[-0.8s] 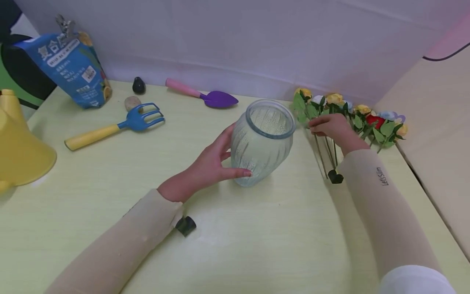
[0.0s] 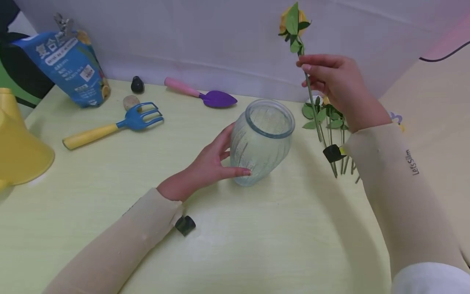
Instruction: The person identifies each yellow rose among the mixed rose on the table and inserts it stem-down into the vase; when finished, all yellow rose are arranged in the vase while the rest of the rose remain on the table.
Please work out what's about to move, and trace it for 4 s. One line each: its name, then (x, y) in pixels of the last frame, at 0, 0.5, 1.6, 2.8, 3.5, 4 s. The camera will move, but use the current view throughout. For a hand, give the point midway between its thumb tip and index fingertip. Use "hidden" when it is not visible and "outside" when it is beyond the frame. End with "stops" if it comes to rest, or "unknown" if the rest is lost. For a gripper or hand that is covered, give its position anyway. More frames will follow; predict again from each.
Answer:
yellow rose: (304, 69) (277, 34) (254, 83) (255, 96) stops
right hand: (293, 64) (265, 32) (252, 120) (326, 82) (332, 112) (321, 127)

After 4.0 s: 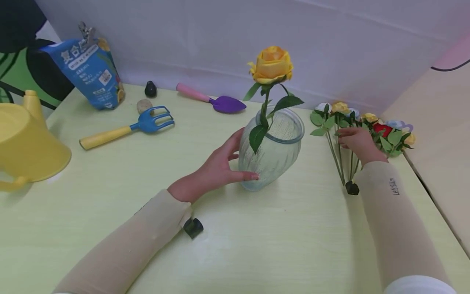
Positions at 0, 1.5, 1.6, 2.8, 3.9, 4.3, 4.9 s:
yellow rose: (338, 131) (332, 112) (332, 110) (302, 62) (290, 75) (289, 78) (288, 94)
right hand: (329, 135) (319, 107) (319, 104) (293, 49) (272, 111) (272, 121) (279, 126)

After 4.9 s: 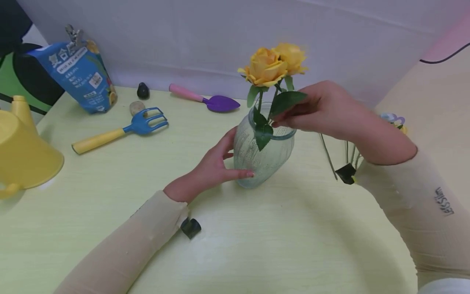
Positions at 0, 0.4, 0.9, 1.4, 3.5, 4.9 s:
yellow rose: (362, 118) (362, 118) (362, 118) (362, 118) (358, 135) (372, 119)
right hand: (272, 123) (288, 117) (318, 98) (350, 91) (345, 136) (358, 106)

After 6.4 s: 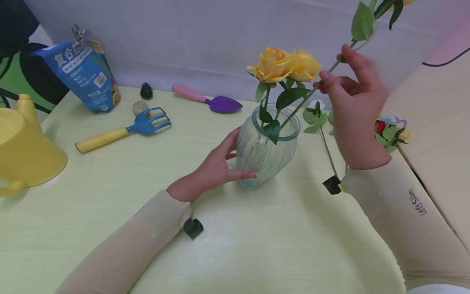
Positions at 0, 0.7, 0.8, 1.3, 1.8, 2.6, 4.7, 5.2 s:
yellow rose: (339, 62) (326, 81) (323, 85) (309, 87) (305, 90) (300, 98) stops
right hand: (326, 61) (297, 99) (293, 106) (282, 119) (284, 126) (319, 128) unknown

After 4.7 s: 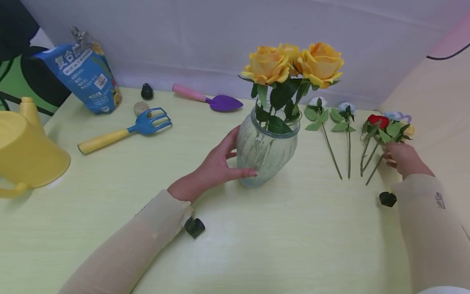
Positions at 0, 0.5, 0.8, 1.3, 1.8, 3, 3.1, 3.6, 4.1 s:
yellow rose: hidden hidden hidden (392, 139) (400, 98) (353, 93) (348, 94) (327, 92) (310, 89)

